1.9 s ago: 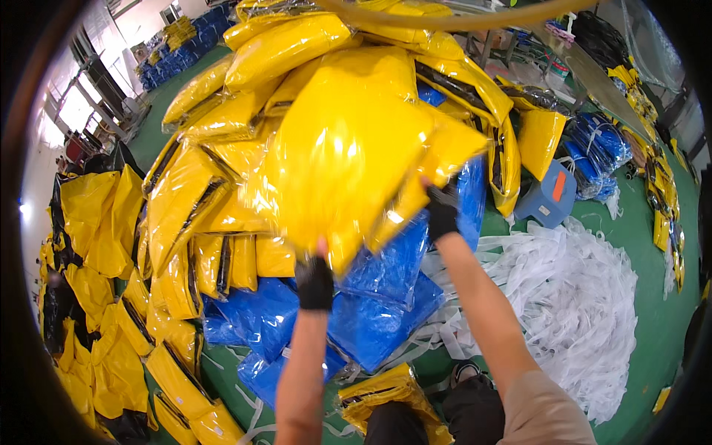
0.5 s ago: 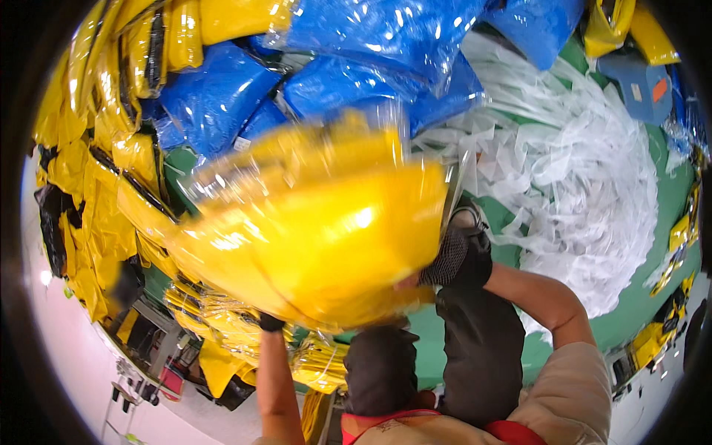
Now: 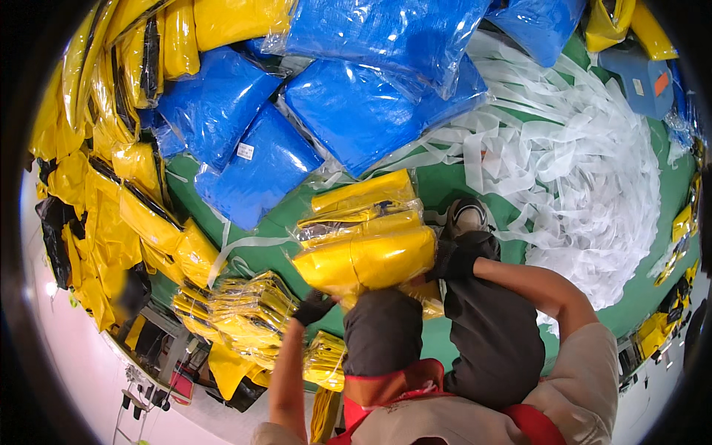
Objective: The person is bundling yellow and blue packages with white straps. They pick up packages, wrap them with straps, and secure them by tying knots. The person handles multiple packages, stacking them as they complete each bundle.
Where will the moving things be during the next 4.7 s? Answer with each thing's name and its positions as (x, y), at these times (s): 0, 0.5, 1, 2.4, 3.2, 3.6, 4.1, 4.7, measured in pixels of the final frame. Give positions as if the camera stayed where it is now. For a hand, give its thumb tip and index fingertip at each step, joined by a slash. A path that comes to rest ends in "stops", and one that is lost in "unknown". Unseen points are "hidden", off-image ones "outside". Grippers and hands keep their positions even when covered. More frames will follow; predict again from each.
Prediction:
stack of yellow packages: (362, 206) (375, 218) (361, 235) (361, 235) (361, 235) (361, 235) (378, 228) (369, 222)
bunch of yellow packages: (365, 256) (373, 226) (338, 223) hidden hidden hidden hidden hidden
bunch of yellow packages: hidden outside outside (331, 112) (365, 285) (364, 271) (379, 231) (368, 233)
left hand: (333, 299)/(330, 287) (344, 213)/(338, 200) (217, 22)/(223, 17) (269, 139)/(300, 117) (317, 309)/(322, 296) (331, 300)/(311, 268) (381, 209)/(363, 202) unknown
right hand: (419, 286)/(406, 257) (388, 222)/(404, 197) outside (375, 126)/(432, 53) (424, 306)/(415, 270) (421, 289)/(409, 256) (402, 242)/(404, 213) unknown

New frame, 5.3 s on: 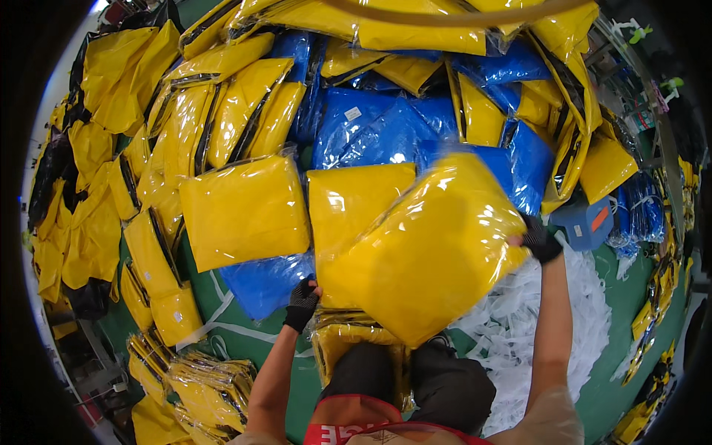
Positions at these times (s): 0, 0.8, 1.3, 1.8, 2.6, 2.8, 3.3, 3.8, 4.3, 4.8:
stack of yellow packages: (356, 343) (356, 343) (356, 343) (356, 343) (368, 349) (370, 350) (376, 345) stops
yellow package: (428, 250) (380, 224) (334, 393) (360, 382) (376, 345) (377, 344) (351, 347) (351, 347) (351, 347) hidden
yellow package with white label: hidden hidden hidden hidden (409, 234) (409, 234) (389, 255) (248, 231) (263, 243) (335, 408)
yellow package: (245, 211) (245, 211) (245, 211) (245, 211) (245, 211) (245, 211) (245, 211) (265, 242) (294, 283) (334, 331)
left hand: (319, 287)/(317, 283) (308, 206)/(332, 201) (274, 397)/(283, 387) (317, 399)/(304, 379) (388, 335)/(369, 312) (387, 329)/(368, 313) (387, 294)/(383, 284) (237, 266)/(253, 242) (213, 257)/(229, 244) (247, 402)/(262, 396)
right hand: (508, 238)/(499, 212) (431, 192)/(431, 172) (414, 393)/(410, 355) (401, 384)/(393, 376) (401, 370)/(407, 359) (415, 370)/(425, 356) (384, 233)/(373, 188) (222, 210)/(234, 168) (263, 211)/(266, 187) (423, 441)/(422, 376)

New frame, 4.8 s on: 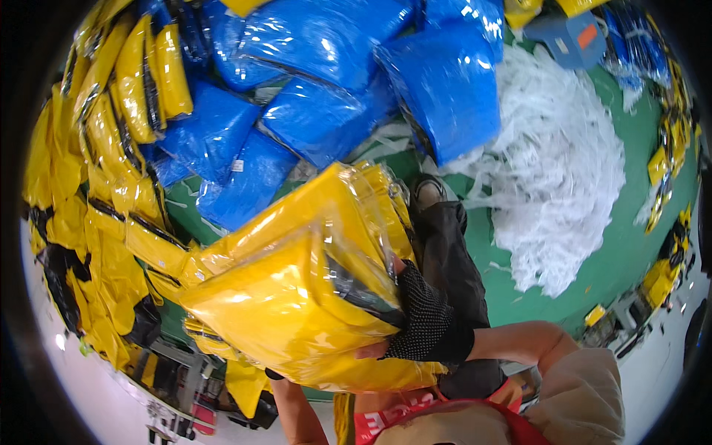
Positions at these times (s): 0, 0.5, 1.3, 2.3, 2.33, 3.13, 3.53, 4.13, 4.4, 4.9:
stack of yellow packages: (384, 206) (384, 206) (350, 240) (355, 221) (356, 221) (348, 221) (337, 226) (318, 247) (313, 266) (336, 247)
yellow package with white label: (306, 311) (362, 272) (366, 239) (354, 220) (351, 221) (314, 227) (307, 235) (294, 280) (296, 295) (344, 261)
yellow package: (284, 228) (349, 215) hidden hidden hidden hidden hidden hidden hidden hidden
left hand: (263, 326)/(274, 313) (333, 282)/(285, 255) (381, 231)/(341, 198) (370, 228)/(341, 198) (369, 227)/(341, 199) (349, 199)/(334, 181) (356, 194)/(340, 176) (326, 280)/(316, 273) (351, 288)/(337, 277) (362, 305)/(354, 297)
right hand: (368, 348)/(362, 260) (397, 280)/(405, 232) (372, 277)/(414, 236) (383, 246)/(404, 223) (383, 250)/(404, 224) (391, 166)/(398, 163) (390, 159)/(397, 157) (404, 155)/(391, 149) (404, 156)/(392, 145) (399, 154)/(389, 144)

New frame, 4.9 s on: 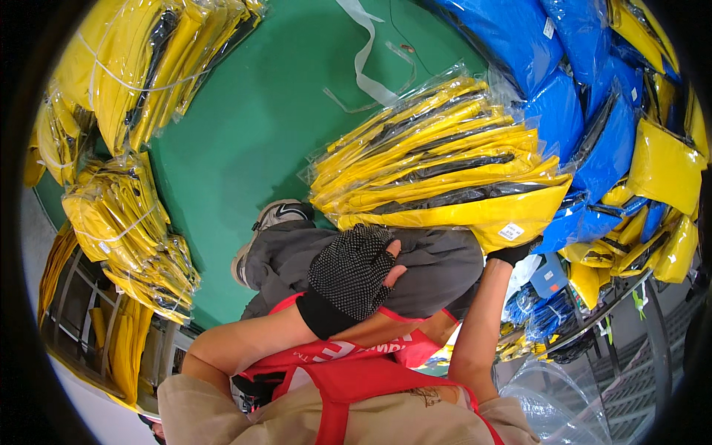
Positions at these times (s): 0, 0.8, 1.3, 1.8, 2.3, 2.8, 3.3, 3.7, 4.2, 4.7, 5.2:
stack of yellow packages: (439, 167) (457, 173) (501, 217) (501, 217) (501, 217) (501, 217) (501, 217) (501, 217) (489, 214) (475, 196) (410, 192)
yellow package with white label: (473, 215) (446, 173) (472, 182) (472, 182) hidden hidden hidden hidden hidden hidden hidden
white strap: (363, 53) (313, 16) (504, 61) (528, 272) (543, 307) (554, 350) (587, 357) (509, 283) (516, 286) (509, 268) (437, 237)
left hand: (400, 269)/(398, 245) (296, 24)/(292, 11) outside/(461, 33) (656, 66)/(612, 86) (524, 281)/(537, 257) (569, 267)/(554, 259) (433, 417)/(401, 415) (314, 314)/(317, 288) (470, 277)/(479, 262) (438, 310)/(434, 300) (323, 251)/(323, 252)
right hand: (542, 227)/(531, 203) (477, 195)/(460, 195) (510, 252)/(510, 245) (482, 233)/(484, 220) (484, 285)/(502, 269) (446, 393)/(424, 383) (611, 251)/(610, 252) (463, 306)/(479, 300) (534, 228)/(537, 229) (558, 148)/(537, 152) (528, 157)/(512, 171)

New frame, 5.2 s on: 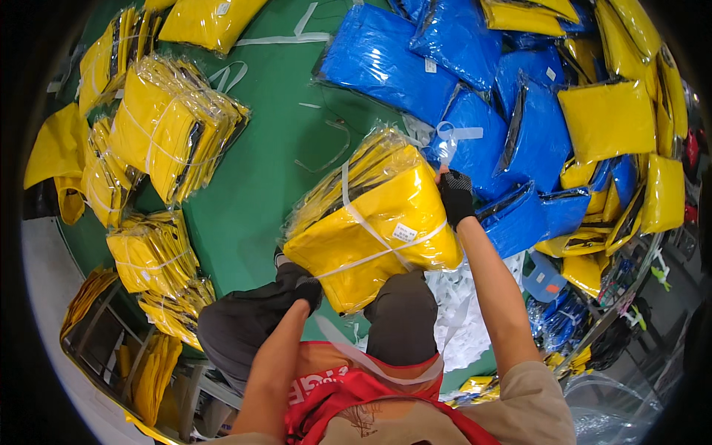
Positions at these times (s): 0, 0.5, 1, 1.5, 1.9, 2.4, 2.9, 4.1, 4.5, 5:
stack of yellow packages: (373, 222) (381, 217) (379, 207) (390, 186) (369, 229) (369, 204) (383, 204) stops
white strap: (392, 249) (385, 221) (395, 215) (402, 187) (392, 232) (382, 205) (451, 211) (397, 223) (391, 168) (392, 186)
left hand: (320, 283)/(321, 284) (340, 279)/(338, 279) (311, 245)/(308, 240) (267, 160)/(281, 151) (258, 249)/(278, 234) (264, 263)/(262, 235) (239, 252)/(244, 254) (363, 208)/(352, 207) (381, 208)/(381, 200) (401, 201)/(395, 216)
right hand: (444, 168)/(436, 184) (425, 143)/(430, 151) (433, 147)/(435, 157) (484, 207)/(467, 204) (430, 269)/(421, 274) (412, 266)/(408, 274) (477, 237)/(464, 239) (413, 268)/(422, 276) (391, 180)/(385, 191) (408, 184)/(404, 171)

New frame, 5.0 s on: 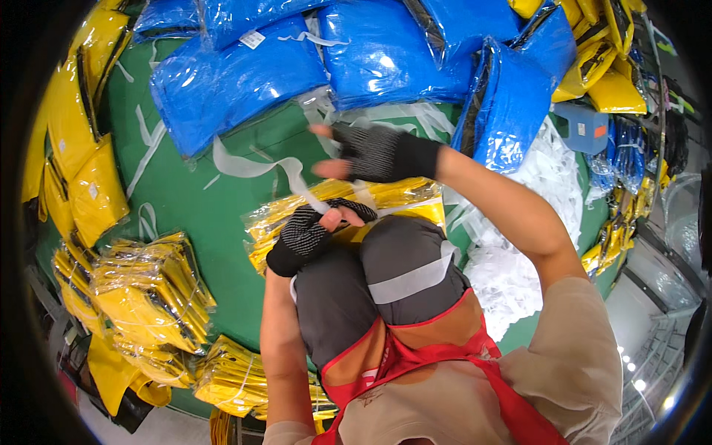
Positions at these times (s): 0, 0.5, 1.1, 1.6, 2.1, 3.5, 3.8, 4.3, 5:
stack of yellow packages: (350, 214) (350, 214) (350, 214) (350, 214) (350, 214) (342, 222) (336, 220) (321, 222) (321, 222)
white strap: (317, 202) (367, 220) (360, 207) (359, 207) (351, 202) (394, 291) (304, 342) (273, 294) (282, 309)
left hand: (337, 211)/(355, 225) (332, 195)/(321, 216) (331, 202)/(321, 203) (336, 200)/(323, 196) (346, 187)/(338, 166) (303, 277)/(273, 269) (304, 269)/(277, 265) (303, 313)/(307, 308) (282, 327)/(296, 325)
right hand: (336, 179)/(324, 165) (450, 258)/(442, 239) (358, 194)/(372, 184) (358, 191)/(362, 181) (353, 192)/(358, 187) (402, 343)/(398, 345) (294, 367)/(296, 358) (259, 309)/(274, 303) (242, 282)/(248, 275)

